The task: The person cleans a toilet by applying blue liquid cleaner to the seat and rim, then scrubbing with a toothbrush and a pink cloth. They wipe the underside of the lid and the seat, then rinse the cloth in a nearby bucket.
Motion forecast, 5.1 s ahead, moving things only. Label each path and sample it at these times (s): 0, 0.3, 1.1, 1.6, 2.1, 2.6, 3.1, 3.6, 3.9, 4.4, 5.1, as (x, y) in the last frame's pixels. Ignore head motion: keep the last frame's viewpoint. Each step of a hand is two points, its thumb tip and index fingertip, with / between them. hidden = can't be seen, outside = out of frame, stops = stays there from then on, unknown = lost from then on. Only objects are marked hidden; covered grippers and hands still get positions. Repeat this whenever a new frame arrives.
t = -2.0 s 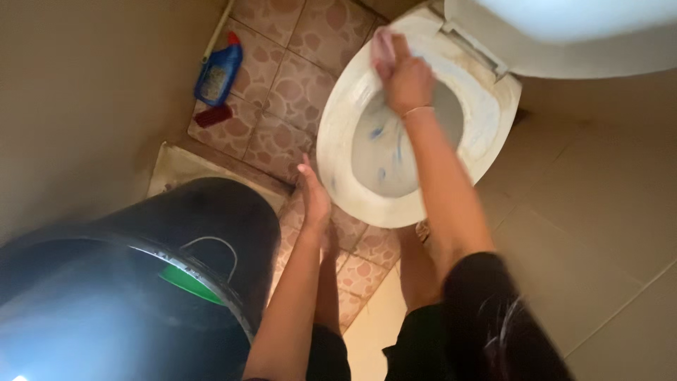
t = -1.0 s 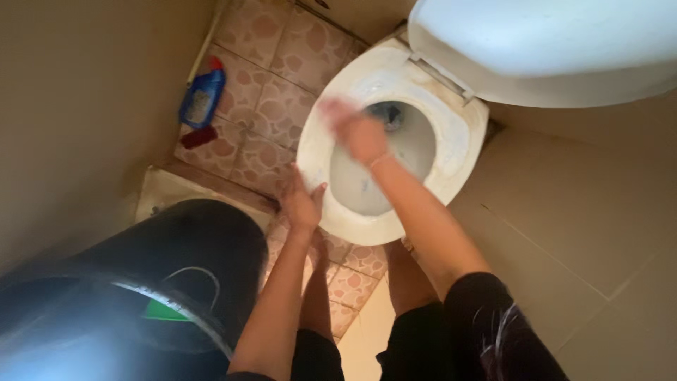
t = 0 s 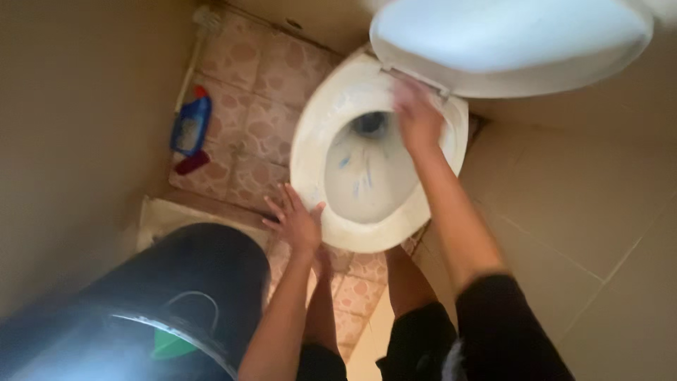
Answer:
pink scrub brush: (407, 95) (452, 95) (450, 120) (409, 181) (384, 216) (393, 206) (404, 218) (358, 257) (336, 250) (314, 136) (459, 122)
left hand: (323, 202)/(285, 183) (324, 205)/(287, 183) (324, 201)/(289, 179) (328, 202)/(291, 181) (329, 200)/(292, 180) (333, 204)/(298, 183) (322, 207)/(297, 190) (275, 186)/(280, 180) (282, 189)/(279, 180) (308, 195)/(279, 185) (319, 186)/(302, 180)
right hand: (398, 103)/(403, 80) (437, 110)/(430, 92) (436, 153)/(442, 138) (400, 188)/(402, 175) (380, 228)/(374, 212) (393, 220)/(393, 204) (397, 224)/(404, 206) (355, 239)/(360, 222) (325, 262)/(324, 244) (331, 119)/(330, 97) (448, 133)/(452, 114)

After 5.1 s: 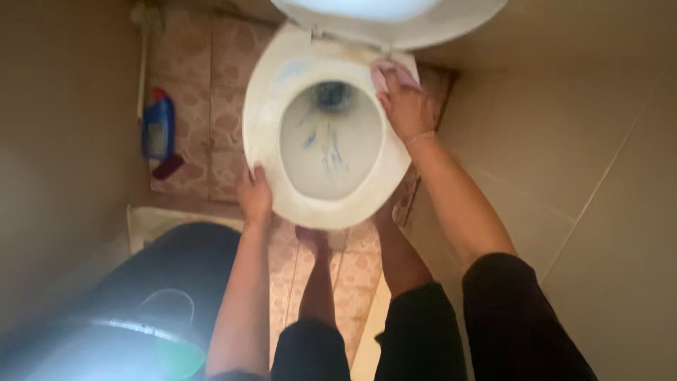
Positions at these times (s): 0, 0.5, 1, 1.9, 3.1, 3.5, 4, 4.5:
pink scrub brush: (392, 77) (386, 63) (350, 222) (399, 224) (485, 131) (428, 259) (445, 322) (495, 363)
white toilet seat: (331, 130) (329, 130) (338, 130) (344, 135) outside stops
left hand: (264, 170)/(252, 167) (294, 189)/(248, 164) (277, 167)/(242, 164) (256, 155)/(259, 158) (310, 134)/(313, 142) (386, 258)/(386, 244) (457, 318)/(461, 307) (507, 365)/(511, 360)
right hand: (384, 92)/(384, 71) (386, 86)/(383, 66) (351, 219)/(349, 201) (406, 212)/(402, 204) (528, 113)/(503, 100) (424, 272)/(438, 238) outside outside

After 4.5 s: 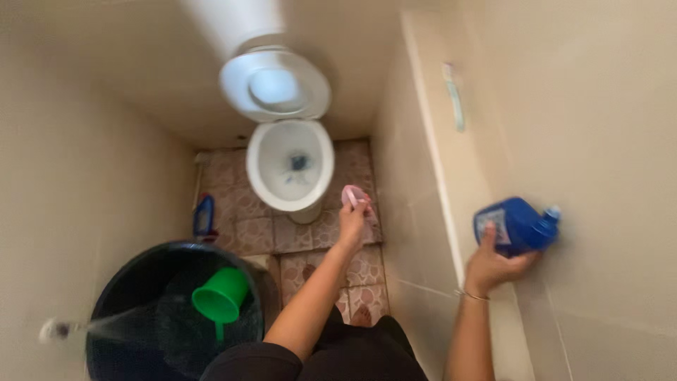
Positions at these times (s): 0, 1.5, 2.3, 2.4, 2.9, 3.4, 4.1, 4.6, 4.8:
pink scrub brush: (358, 203) (246, 215) (254, 225) (254, 227) (248, 221) (271, 202) (309, 192) (285, 179) (296, 140)
uncapped blue cleaner bottle: (514, 226) (305, 83) (277, 143) (264, 139) (297, 115) (385, 142) (486, 167) stops
left hand: (362, 201)/(367, 201) (248, 212)/(252, 211) (254, 223)/(258, 220) (255, 224)/(259, 222) (249, 218)/(254, 216) (270, 199)/(275, 196) (299, 186)/(314, 190) (272, 182)/(290, 179) (259, 182)/(274, 179)
right hand: (488, 223)/(528, 232) (299, 86)/(302, 78) (277, 152)/(276, 143) (266, 148)/(267, 138) (275, 117)/(285, 107) (355, 137)/(379, 126) (358, 191)/(366, 188) (288, 179)/(295, 178) (296, 133)/(302, 134)

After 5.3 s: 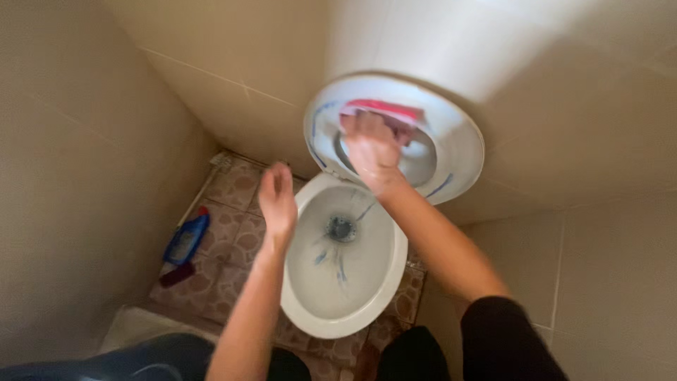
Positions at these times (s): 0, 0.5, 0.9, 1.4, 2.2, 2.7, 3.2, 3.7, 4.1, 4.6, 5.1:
pink scrub brush: (381, 112) (425, 128) (466, 157) (468, 154) (420, 77) (443, 80) (436, 84) (435, 87) (471, 105) (476, 104) (459, 199)
white toilet seat: (391, 145) (406, 159) (402, 150) (401, 155) (401, 158) (398, 158) (398, 160) (402, 165) (400, 161) (404, 160) (407, 157)
left hand: (286, 168)/(286, 164) (361, 86)/(365, 88) (355, 72)/(354, 74) (358, 72)/(364, 77) (357, 74)/(364, 71) (355, 77)/(360, 75) (359, 78)/(359, 80) (358, 80)/(362, 81) (360, 82)/(359, 85) (356, 79)/(360, 81) (364, 77)/(362, 78)
right hand: (356, 124)/(361, 118) (391, 139)/(394, 133) (442, 153)/(440, 145) (464, 157)/(461, 149) (400, 84)/(402, 81) (413, 85)/(421, 75) (412, 89)/(419, 90) (430, 101)/(429, 87) (437, 102)/(440, 92) (450, 107)/(455, 91) (468, 188)/(477, 180)

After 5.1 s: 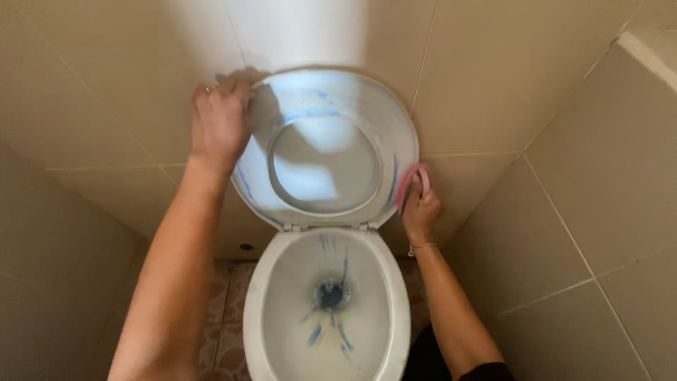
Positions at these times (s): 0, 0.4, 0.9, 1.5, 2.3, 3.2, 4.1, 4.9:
pink scrub brush: (413, 185) (417, 131) (401, 105) (378, 94) (395, 142) (404, 154) (386, 128) (351, 131)
left hand: (247, 95)/(246, 98) (250, 99)/(250, 102) (249, 96)/(254, 93) (255, 93)/(248, 99) (251, 98)/(248, 103) (254, 101)/(252, 105) (254, 99)/(251, 101) (300, 158)/(299, 169)
right hand: (414, 169)/(419, 159) (397, 137)/(401, 123) (388, 120)/(389, 111) (366, 105)/(367, 92) (386, 138)/(390, 128) (390, 143)/(391, 129) (362, 123)/(359, 116) (333, 149)/(328, 133)

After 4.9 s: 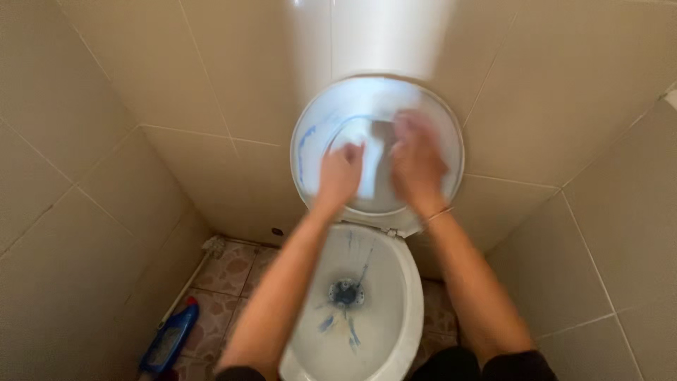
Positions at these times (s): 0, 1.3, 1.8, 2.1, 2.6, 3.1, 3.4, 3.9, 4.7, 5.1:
pink scrub brush: (415, 129) (293, 144) (297, 138) (296, 130) (297, 147) (295, 171) (297, 190) (284, 150) (314, 180) (314, 181)
left hand: (362, 145)/(357, 156) (296, 137)/(292, 137) (299, 135)/(302, 132) (295, 132)/(292, 126) (297, 142)/(300, 144) (297, 160)/(299, 168) (301, 185)/(303, 190) (285, 159)/(285, 153) (319, 168)/(322, 174) (317, 165)/(318, 170)
right hand: (395, 142)/(393, 127) (377, 70)/(388, 18) (371, 71)/(386, 15) (370, 73)/(384, 19) (368, 76)/(385, 27) (374, 79)/(390, 36) (380, 79)/(394, 40) unknown

